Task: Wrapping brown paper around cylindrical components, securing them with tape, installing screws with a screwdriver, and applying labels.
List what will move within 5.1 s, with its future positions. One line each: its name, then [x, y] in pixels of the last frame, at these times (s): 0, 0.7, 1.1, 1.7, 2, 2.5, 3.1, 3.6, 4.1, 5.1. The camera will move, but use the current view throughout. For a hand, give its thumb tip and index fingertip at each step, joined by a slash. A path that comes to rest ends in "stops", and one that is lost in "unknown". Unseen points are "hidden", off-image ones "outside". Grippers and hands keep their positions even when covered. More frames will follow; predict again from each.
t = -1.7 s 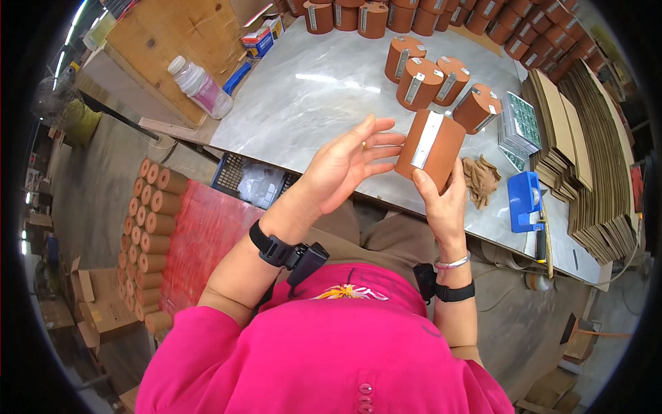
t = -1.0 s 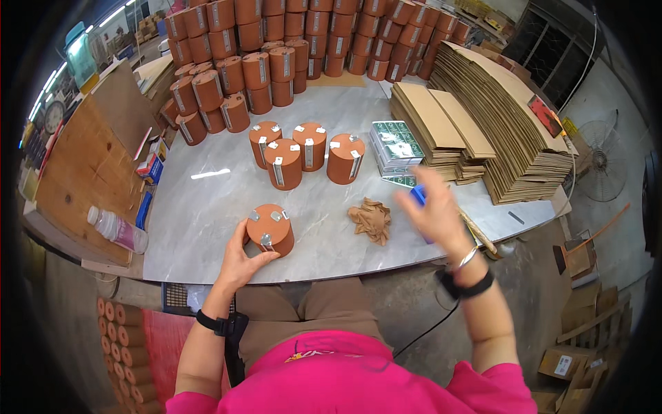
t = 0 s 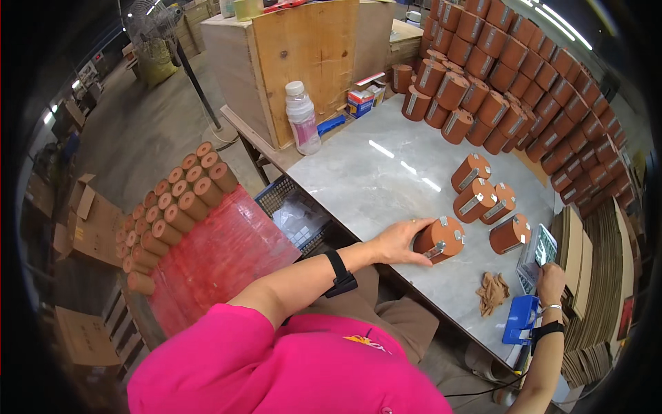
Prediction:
reddish-brown cylinder with metal strips: [440, 239] [448, 235] [448, 235] [448, 235] [448, 235] [448, 235] [448, 235] [448, 235] [448, 235] [442, 260]
sheet of green labels: [544, 248] [435, 208] [422, 220] [422, 221] [407, 227] [407, 216] [357, 135] [364, 132] stops
small green label: hidden hidden hidden hidden hidden hidden [465, 263] [431, 270] [430, 260] [445, 266]
left hand: [428, 266]/[434, 220] [414, 211]/[430, 213] [412, 214]/[424, 210] [426, 241]/[429, 235] [427, 248]/[426, 243] [426, 250]/[425, 249] [345, 151]/[331, 145] [414, 264]/[427, 261] [426, 271]/[428, 267] [446, 242]/[449, 244]
right hand: [543, 269]/[545, 272] [444, 241]/[460, 225] [448, 244]/[461, 242] [436, 258]/[449, 252] [431, 263]/[439, 257] [438, 263]/[440, 255] [477, 267]/[475, 271] [447, 274]/[445, 277] [438, 265]/[443, 263] [457, 263]/[454, 270]

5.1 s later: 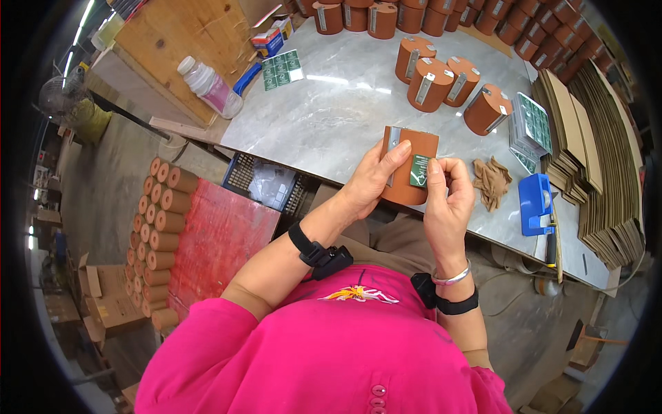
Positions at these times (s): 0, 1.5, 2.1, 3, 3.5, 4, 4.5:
reddish-brown cylinder with metal strips: [408, 166] [421, 197] [314, 178] [332, 163] [370, 137] [374, 137] [364, 126]
small green label: [419, 171] [404, 196] [295, 173] [336, 162] hidden hidden hidden
brown wrapping paper strip: hidden [602, 144] [584, 136] [361, 149] [363, 154] [363, 156] [355, 138]
left hand: [407, 143]/[417, 144] [403, 195]/[420, 181] [286, 177]/[315, 167] [328, 162]/[338, 145] [369, 162]/[361, 119] [375, 158]/[363, 117] [370, 132]/[370, 120]
right hand: [431, 163]/[430, 172] [473, 171]/[486, 166] [577, 165]/[592, 175] [402, 211]/[392, 180] [403, 209]/[390, 183] [405, 210]/[392, 184] [390, 142]/[392, 137]

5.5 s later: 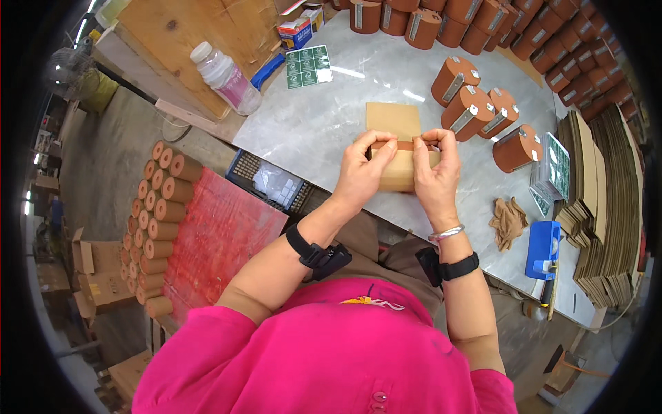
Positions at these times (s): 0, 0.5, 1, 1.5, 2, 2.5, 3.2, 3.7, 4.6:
reddish-brown cylinder with metal strips: [403, 155] [403, 159] [414, 131] [428, 161] [437, 184] [429, 186] [431, 221] [483, 232] [555, 231]
brown wrapping paper strip: [397, 160] [389, 158] [408, 135] [422, 169] [430, 199] [428, 226] [447, 244] [521, 263] [565, 241]
left hand: [394, 146]/[395, 142] [379, 133]/[381, 131] [398, 148]/[390, 146] [428, 151]/[416, 151] [450, 209]/[446, 158] [424, 218]/[418, 161] [419, 217]/[444, 227] [487, 250]/[486, 217] [560, 242]/[553, 227]
right hand: [417, 142]/[426, 139] [387, 198]/[402, 159] [390, 112]/[413, 114] [449, 123]/[430, 129] [467, 167]/[455, 152] [404, 211]/[439, 171] [440, 245]/[444, 207] [473, 267]/[502, 228] [553, 259]/[545, 264]

